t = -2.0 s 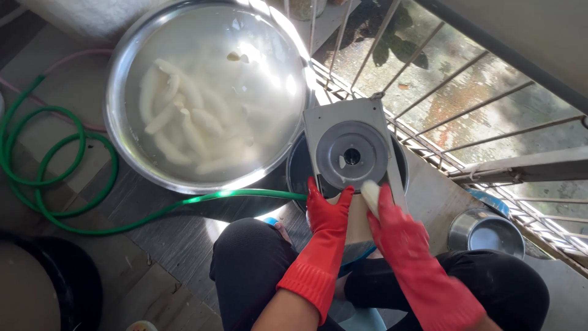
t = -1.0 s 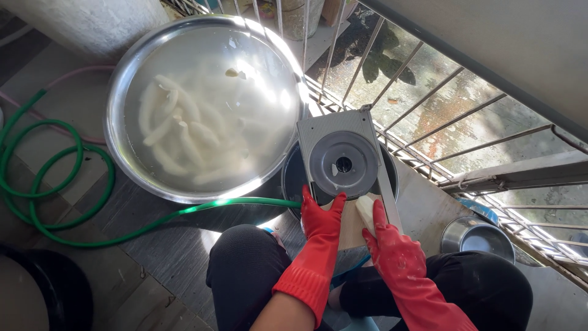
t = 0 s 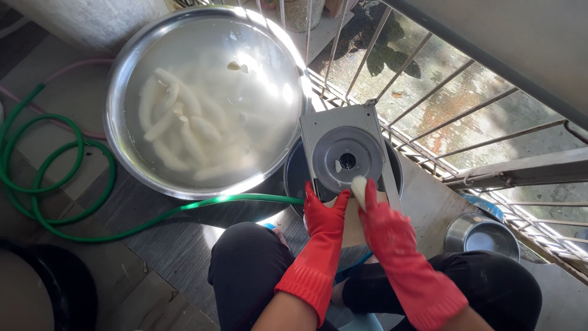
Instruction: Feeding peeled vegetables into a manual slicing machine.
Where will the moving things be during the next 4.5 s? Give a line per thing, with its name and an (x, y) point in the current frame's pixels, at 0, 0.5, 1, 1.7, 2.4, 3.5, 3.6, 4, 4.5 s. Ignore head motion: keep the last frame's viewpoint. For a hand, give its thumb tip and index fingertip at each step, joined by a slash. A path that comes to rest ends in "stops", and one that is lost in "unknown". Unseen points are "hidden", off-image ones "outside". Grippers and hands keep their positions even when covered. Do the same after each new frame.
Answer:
peeled white vegetable piece: (360, 191) (356, 189) (354, 185) (358, 188) (360, 200) (355, 172) (357, 175) (355, 166) (359, 168)
right hand: (356, 209)/(370, 206) (355, 208)/(366, 196) (352, 206)/(364, 202) (359, 209)/(368, 201) (358, 211)/(368, 203) (357, 190)/(367, 176) (359, 194)/(367, 176) (358, 185)/(367, 172) (359, 188)/(368, 176)

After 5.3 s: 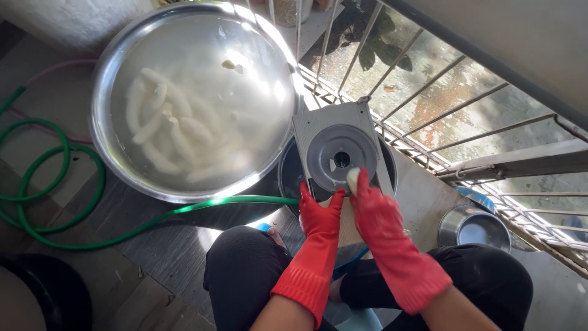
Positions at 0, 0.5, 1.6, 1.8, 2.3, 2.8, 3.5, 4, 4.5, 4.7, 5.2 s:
peeled white vegetable piece: (354, 180) (351, 165) (356, 190) (353, 186) (351, 163) (353, 164) (358, 176) (352, 181) (357, 207) (357, 208) (353, 197)
right hand: (354, 197)/(361, 181) (353, 185)/(360, 174) (362, 207)/(363, 189) (357, 204)/(361, 194) (357, 184)/(359, 162) (359, 184)/(362, 163) (360, 189)/(369, 170) (363, 196)/(361, 173) (369, 210)/(374, 229) (367, 205)/(367, 234) (364, 223)/(370, 210)

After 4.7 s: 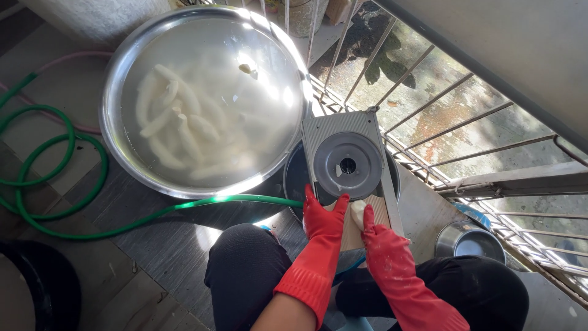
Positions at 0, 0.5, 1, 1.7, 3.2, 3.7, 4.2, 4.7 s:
peeled white vegetable piece: (358, 213) (354, 203) (358, 213) (352, 171) (357, 191) (358, 206) (358, 211) (358, 196)
right hand: (369, 211)/(367, 240) (364, 229)/(370, 217) (362, 235)/(362, 223) (362, 196)/(363, 177) (362, 212)/(364, 195) (358, 207)/(361, 192) (366, 224)/(369, 197) (364, 215)/(364, 199)

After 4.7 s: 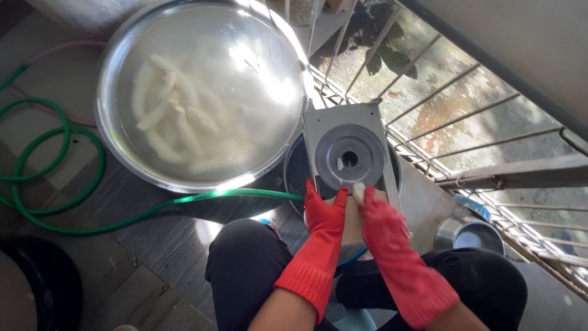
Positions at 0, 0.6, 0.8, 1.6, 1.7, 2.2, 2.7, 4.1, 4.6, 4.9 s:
peeled white vegetable piece: (359, 193) (355, 170) (360, 207) (360, 191) (361, 208) (363, 176) (364, 203) (362, 205) (360, 191) (360, 194)
right hand: (365, 212)/(366, 196) (359, 200)/(362, 186) (364, 224)/(366, 211) (365, 211)/(366, 201) (365, 223)/(368, 213) (368, 174)/(377, 176) (370, 226)/(369, 199) (368, 214)/(362, 202) (364, 204)/(363, 193) (361, 205)/(361, 197)

